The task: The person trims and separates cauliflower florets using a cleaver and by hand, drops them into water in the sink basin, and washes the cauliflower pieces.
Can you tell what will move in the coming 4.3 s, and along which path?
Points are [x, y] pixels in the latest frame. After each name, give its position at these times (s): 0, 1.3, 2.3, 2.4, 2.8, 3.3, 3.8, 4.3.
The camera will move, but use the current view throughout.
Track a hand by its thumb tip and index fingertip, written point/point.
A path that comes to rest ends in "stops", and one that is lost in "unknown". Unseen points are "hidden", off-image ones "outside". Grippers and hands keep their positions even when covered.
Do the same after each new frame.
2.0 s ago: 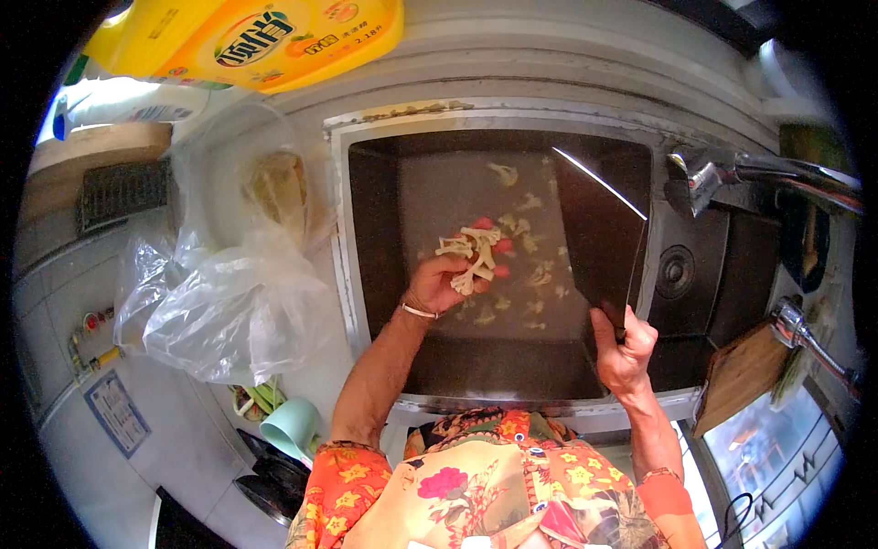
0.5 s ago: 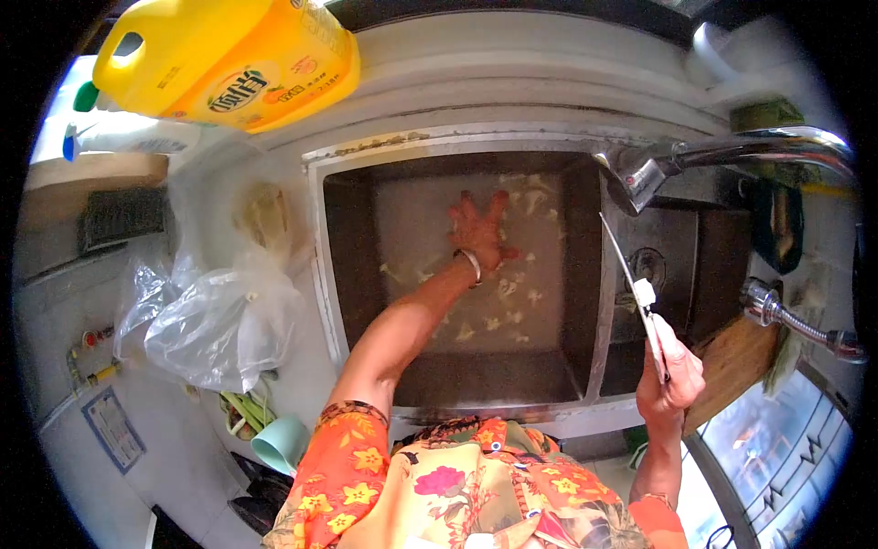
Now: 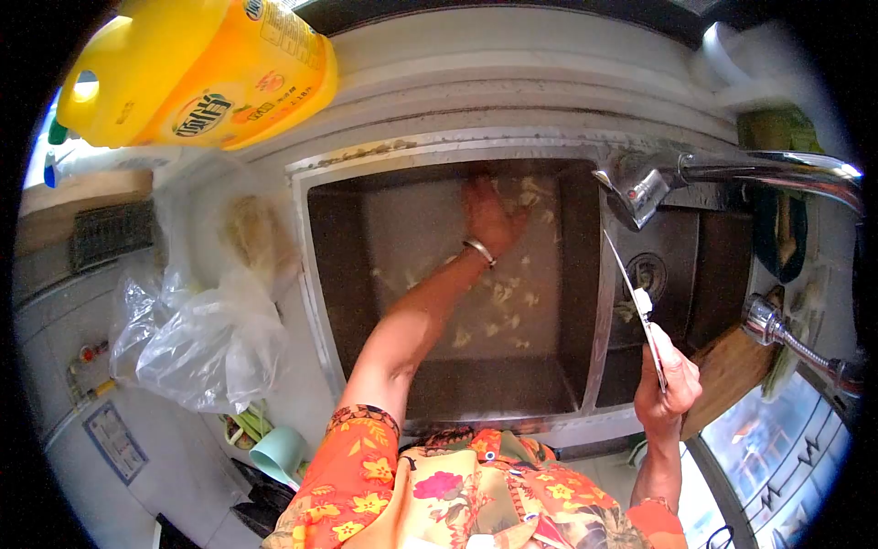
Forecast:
steel cleaver: [631, 291] [681, 339] [574, 307] [579, 311] [581, 306] [655, 321] [529, 322] [533, 307]
small handful of cauliflower florets: [532, 196] [663, 351] hidden hidden hidden hidden hidden hidden
few cauliflower florets: hidden [465, 245] [493, 236] [496, 240] [484, 283] hidden hidden hidden
handful of cauliflower florets: hidden hidden hidden hidden hidden [406, 276] [406, 276] [424, 252]
left hand: [519, 210]/[493, 175] [673, 365]/[684, 316] [510, 247]/[513, 236] [509, 248]/[513, 237] [483, 266]/[494, 265] [611, 347]/[615, 318] [431, 251]/[384, 227] [435, 254]/[434, 235]
right hand: [649, 348]/[656, 328] [660, 376]/[674, 357] [623, 342]/[629, 324] [625, 349]/[631, 331] [627, 359]/[627, 343] [636, 373]/[642, 359] [594, 366]/[592, 350] [600, 357]/[599, 336]

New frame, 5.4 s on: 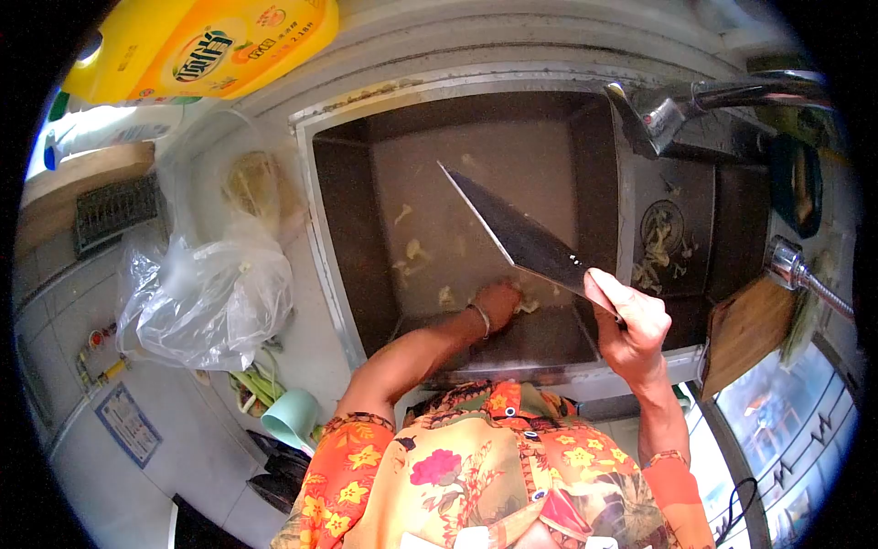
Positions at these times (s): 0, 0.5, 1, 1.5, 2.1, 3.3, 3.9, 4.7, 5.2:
steel cleaver: [519, 233] [540, 228] [630, 240] [561, 226] [545, 218] [598, 194] [560, 201] [577, 204] [583, 194]
handful of cauliflower bits: hidden hidden [397, 269] [444, 291] [467, 301] [479, 198] [422, 151] hidden hidden
left hand: [511, 301]/[519, 296] [517, 305]/[518, 299] [672, 345]/[681, 304] [461, 275]/[452, 229] [466, 312]/[469, 299] [495, 208]/[485, 189] [431, 154]/[423, 152] [537, 186]/[533, 166] [557, 203]/[559, 192]
right hand: [603, 298]/[598, 269] [612, 293]/[617, 270] [686, 308]/[701, 291] [647, 304]/[648, 273] [633, 288]/[631, 264] [664, 277]/[671, 259] [636, 263]/[637, 242] [646, 263]/[650, 242] [649, 260]/[656, 236]

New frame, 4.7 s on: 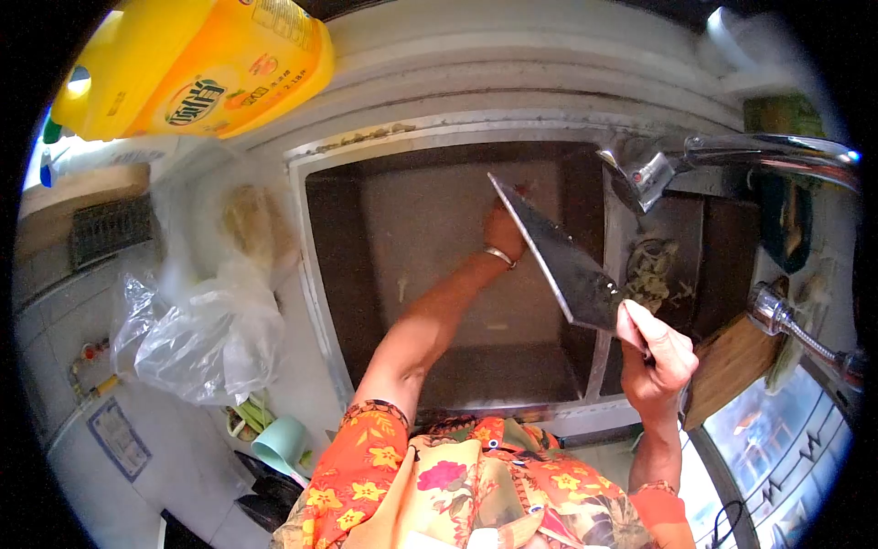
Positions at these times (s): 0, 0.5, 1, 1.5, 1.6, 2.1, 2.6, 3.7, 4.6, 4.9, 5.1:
steel cleaver: [562, 264] [569, 254] [612, 269] [587, 278] [589, 272] [581, 277] [571, 274] [504, 293] [522, 285] [596, 257] [735, 295]
few thin cauliflower sprigs: hidden hidden hidden hidden hidden hidden hidden [465, 300] [397, 279] [473, 286] [644, 321]
left hand: [526, 226]/[522, 206] [545, 242]/[547, 231] [650, 321]/[654, 306] [523, 227]/[523, 206] [519, 227]/[521, 213] [517, 278]/[524, 264] [524, 329]/[526, 323] [481, 308]/[470, 299] [410, 281]/[397, 279] [490, 276]/[484, 278] [656, 332]/[642, 306]
right hand: [627, 320]/[631, 302] [630, 317]/[637, 297] [660, 337]/[672, 325] [649, 328]/[660, 311] [649, 325]/[660, 305] [641, 324]/[647, 306] [631, 330]/[638, 309] [588, 340]/[587, 323] [595, 336]/[595, 319] [638, 337]/[647, 324] [682, 338]/[696, 325]

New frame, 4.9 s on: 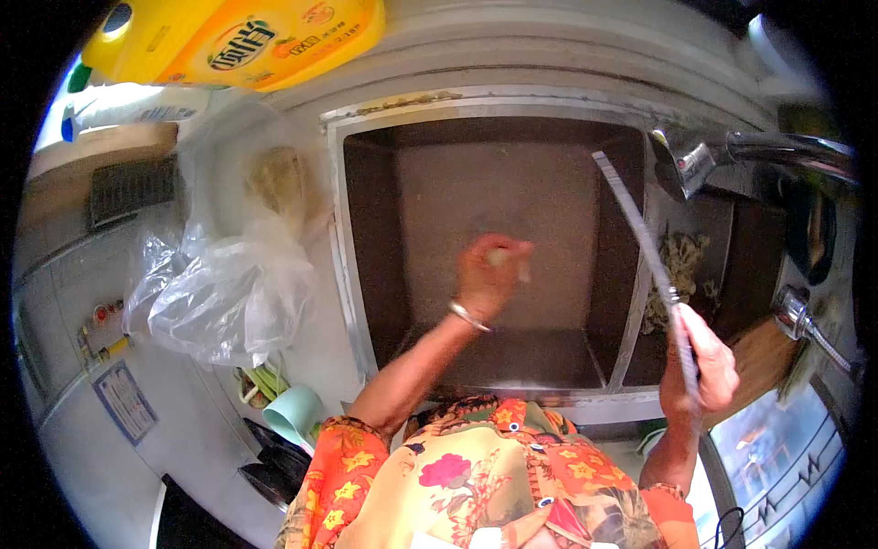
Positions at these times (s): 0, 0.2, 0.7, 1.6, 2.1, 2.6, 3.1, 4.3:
steel cleaver: [641, 236] [769, 288] [657, 223] [583, 254] [528, 196] [528, 204] [507, 207] [469, 319]
few thin cauliflower sprigs: [508, 261] [677, 310] hidden hidden hidden hidden hidden hidden
left hand: [526, 252]/[519, 254] [689, 321]/[676, 294] [534, 166]/[526, 163] [482, 158]/[478, 162] [465, 223]/[468, 216] [493, 248]/[497, 232] [480, 287]/[487, 267] [441, 365]/[436, 350]
right hand: [675, 321]/[687, 308] [716, 326]/[732, 314] [699, 306]/[712, 289] [651, 316]/[657, 298] [558, 271]/[569, 240] [544, 259]/[545, 226] [541, 254]/[542, 215] [528, 370]/[520, 344]

